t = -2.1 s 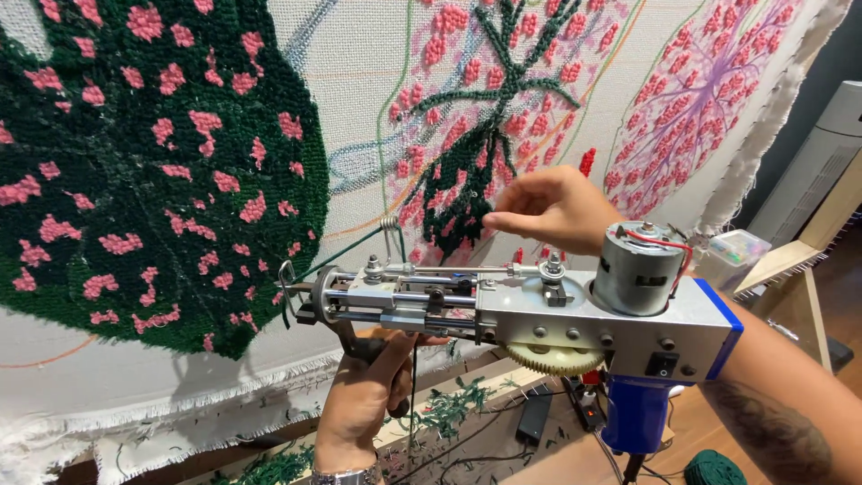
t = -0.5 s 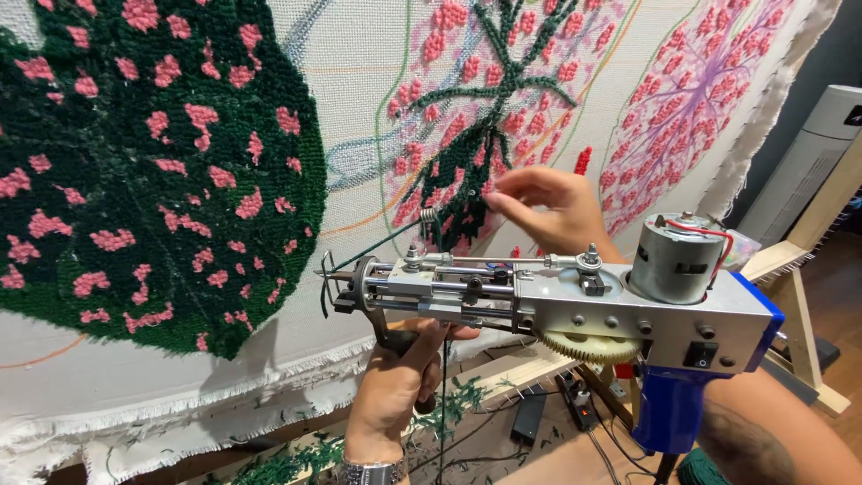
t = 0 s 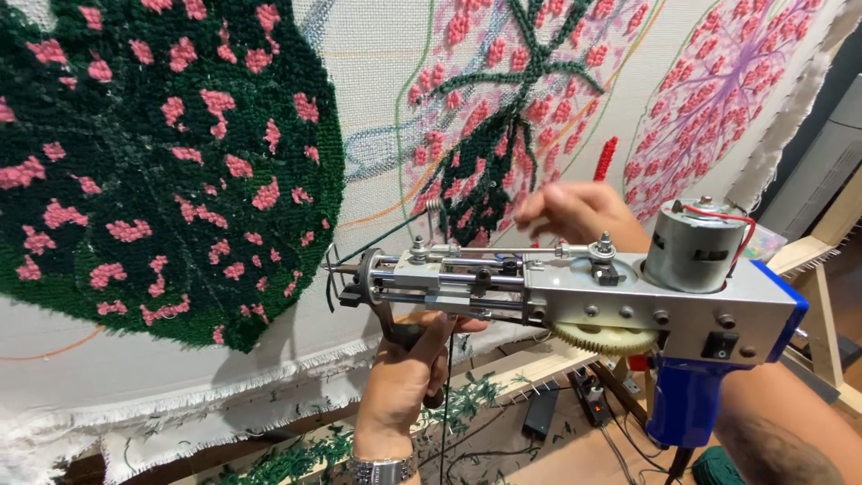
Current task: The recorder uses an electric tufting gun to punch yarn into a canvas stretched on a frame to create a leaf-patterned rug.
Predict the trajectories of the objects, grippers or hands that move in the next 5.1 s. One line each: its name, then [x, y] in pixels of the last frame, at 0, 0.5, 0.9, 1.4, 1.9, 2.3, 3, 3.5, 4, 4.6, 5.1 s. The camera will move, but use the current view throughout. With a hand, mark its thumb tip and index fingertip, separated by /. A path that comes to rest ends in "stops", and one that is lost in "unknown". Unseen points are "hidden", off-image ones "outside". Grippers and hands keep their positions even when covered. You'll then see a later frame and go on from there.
silver and blue electric tufting gun: [622, 302] [670, 255] [687, 270] [679, 255] [750, 225] [753, 229] [746, 229] [740, 224] [658, 229] [764, 229] [756, 222]
left hand: [440, 312]/[457, 322] [506, 277]/[523, 283] [544, 298]/[555, 304] [535, 310]/[545, 289] [551, 263]/[541, 254] [548, 270]/[547, 260] [540, 271]/[543, 269] [537, 265]/[543, 271] [504, 246]/[510, 231] [554, 270]/[562, 251] [552, 264]/[559, 248]
right hand: [556, 190]/[538, 208] [795, 323]/[681, 314] [738, 330]/[690, 329] [736, 308]/[687, 317] [795, 298]/[748, 302] [801, 306]/[760, 307] [797, 307]/[763, 306] [790, 303]/[755, 308] [694, 321]/[699, 306] [817, 322]/[777, 312] [813, 312]/[768, 302]

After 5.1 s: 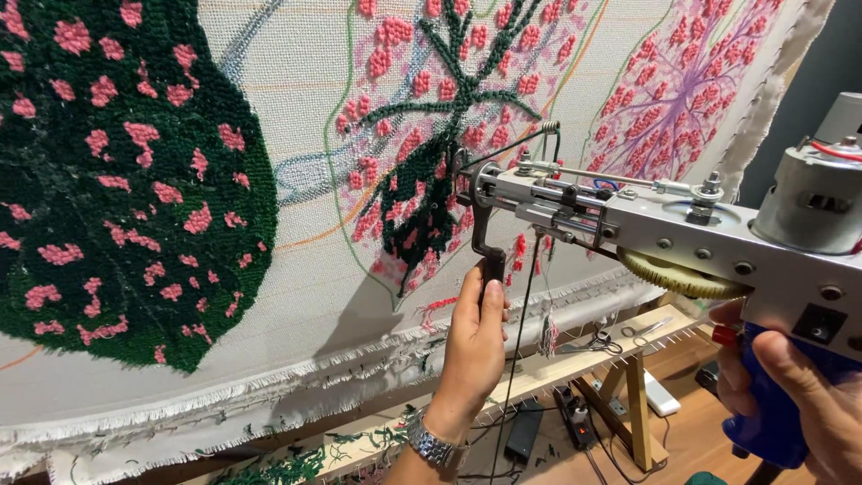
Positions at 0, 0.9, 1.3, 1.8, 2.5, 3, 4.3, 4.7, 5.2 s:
silver and blue electric tufting gun: [694, 242] [631, 237] [592, 235] [590, 236] [578, 240] [589, 233] [749, 231] [699, 229] [649, 218]
left hand: [497, 285]/[508, 270] [475, 272]/[484, 253] [457, 260]/[461, 237] [455, 253]/[461, 232] [448, 248]/[451, 227] [448, 244]/[449, 220] [579, 285]/[570, 292] [562, 272]/[558, 275] [535, 247]/[531, 251]
right hand: [757, 332]/[725, 323] [675, 324]/[675, 308] [618, 321]/[627, 318] [617, 323]/[615, 305] [602, 323]/[609, 304] [611, 322]/[615, 307] [799, 337]/[750, 367] [764, 320]/[708, 315] [699, 309]/[680, 293]

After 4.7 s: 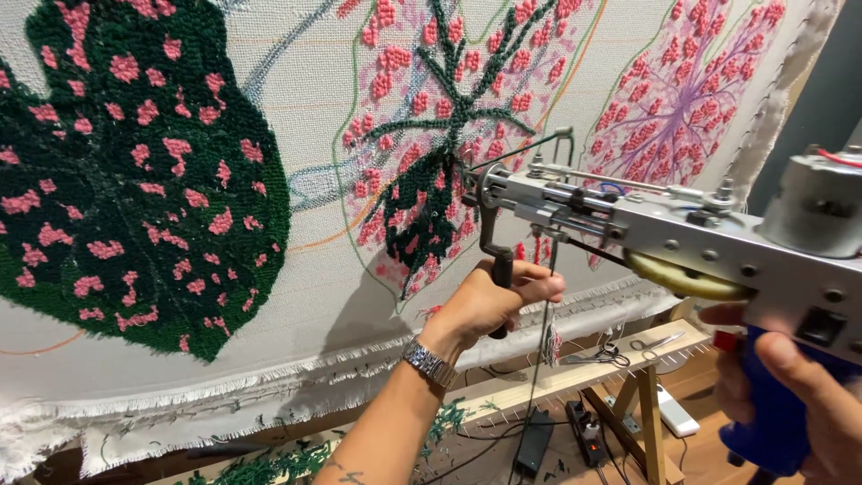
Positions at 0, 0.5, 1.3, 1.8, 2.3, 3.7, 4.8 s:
silver and blue electric tufting gun: [700, 245] [646, 234] [584, 233] [582, 229] [692, 230] [670, 232] [581, 237]
left hand: [559, 285]/[559, 288] [536, 261]/[536, 265] [509, 242]/[510, 245] [506, 234]/[507, 230] [535, 265]/[559, 247] [546, 275]/[548, 284] [505, 239]/[507, 250]
right hand: [772, 340]/[721, 334] [691, 324]/[678, 308] [610, 314]/[612, 309] [607, 312]/[604, 307] [755, 332]/[725, 325] [726, 320]/[706, 309] [603, 317]/[616, 307]

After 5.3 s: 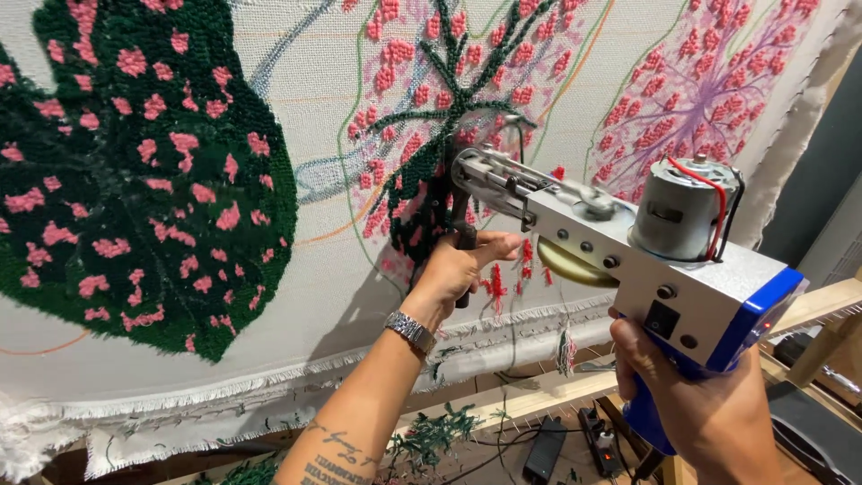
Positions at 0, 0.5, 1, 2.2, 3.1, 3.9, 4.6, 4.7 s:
silver and blue electric tufting gun: [593, 238] [647, 237] [765, 248] [697, 304] [718, 294] [734, 283] [709, 273] [704, 272]
left hand: [512, 241]/[514, 242] [533, 242]/[537, 240] [595, 271]/[605, 277] [534, 329]/[550, 330] [547, 334]/[555, 322] [549, 317]/[551, 312] [527, 305]/[516, 293] [526, 305]/[514, 290]
right hand: [615, 326]/[624, 318] [684, 331]/[680, 312] [832, 355]/[774, 341] [773, 379]/[717, 361] [796, 371]/[717, 358] [824, 373]/[744, 364] [796, 360]/[735, 352] [785, 364]/[733, 351]

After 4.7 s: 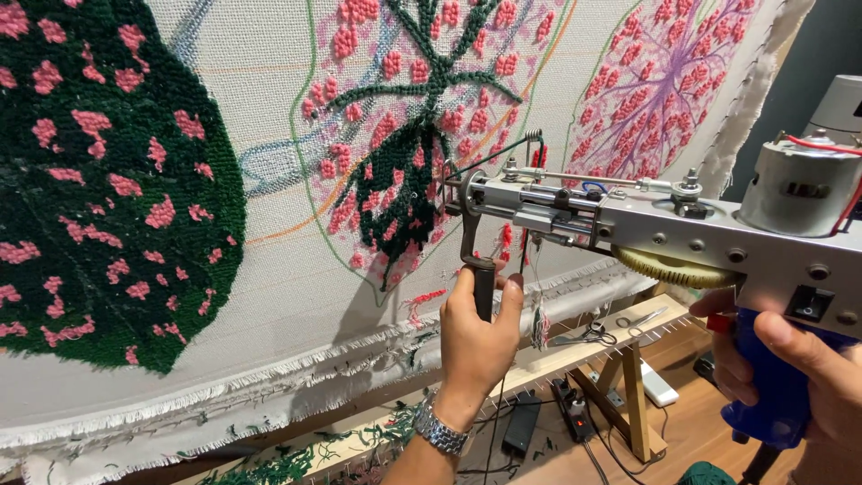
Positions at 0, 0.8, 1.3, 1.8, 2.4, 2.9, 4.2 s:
silver and blue electric tufting gun: [690, 236] [655, 231] [586, 233] [586, 231] [584, 226] [592, 239] [581, 224]
left hand: [515, 283]/[500, 268] [494, 272]/[485, 260] [448, 251]/[451, 262] [447, 246]/[445, 261] [439, 233]/[437, 249] [436, 236]/[428, 252] [451, 223]/[455, 231]
right hand: [765, 320]/[711, 311] [720, 310]/[687, 301] [629, 325]/[626, 322] [627, 316]/[624, 322] [624, 319]/[622, 318] [630, 321]/[613, 319] [613, 322]/[606, 309]

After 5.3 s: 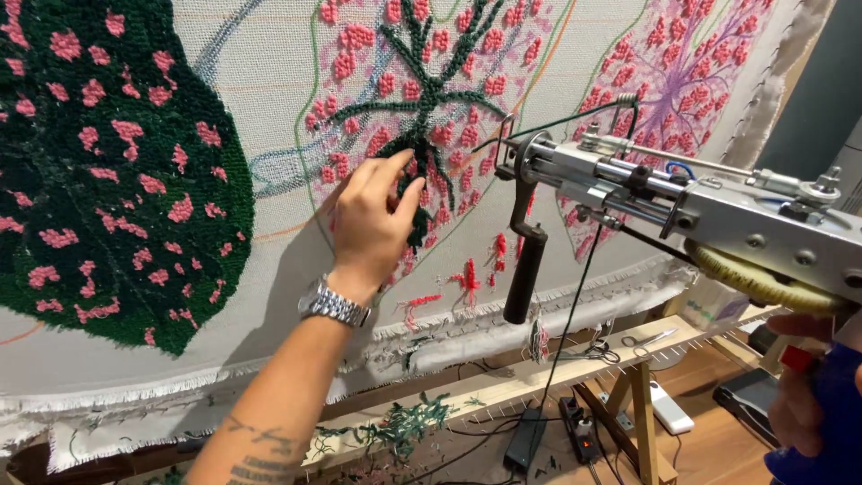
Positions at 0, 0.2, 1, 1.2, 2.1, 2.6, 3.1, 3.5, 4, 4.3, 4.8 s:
silver and blue electric tufting gun: [781, 240] [764, 238] [699, 252] [702, 255] [636, 252] [615, 244] [562, 245] [563, 242] [569, 242] [553, 244] [657, 247]
left hand: [426, 182]/[411, 159] [421, 172]/[416, 156] [514, 282]/[532, 262] [540, 278]/[557, 282] [522, 297]/[527, 303] [520, 288]/[516, 300] [489, 255]/[493, 257] [485, 252]/[486, 242] [490, 251]/[493, 240] [483, 246]/[486, 240] [531, 260]/[548, 254]
right hand: [828, 373]/[797, 414] [819, 364]/[791, 411] [792, 353]/[726, 335] [794, 352]/[723, 338] [710, 335]/[688, 325] [679, 331]/[668, 316] [595, 326]/[595, 327] [592, 322]/[587, 329] [602, 331]/[603, 324] [576, 328]/[576, 327] [738, 352]/[713, 340]

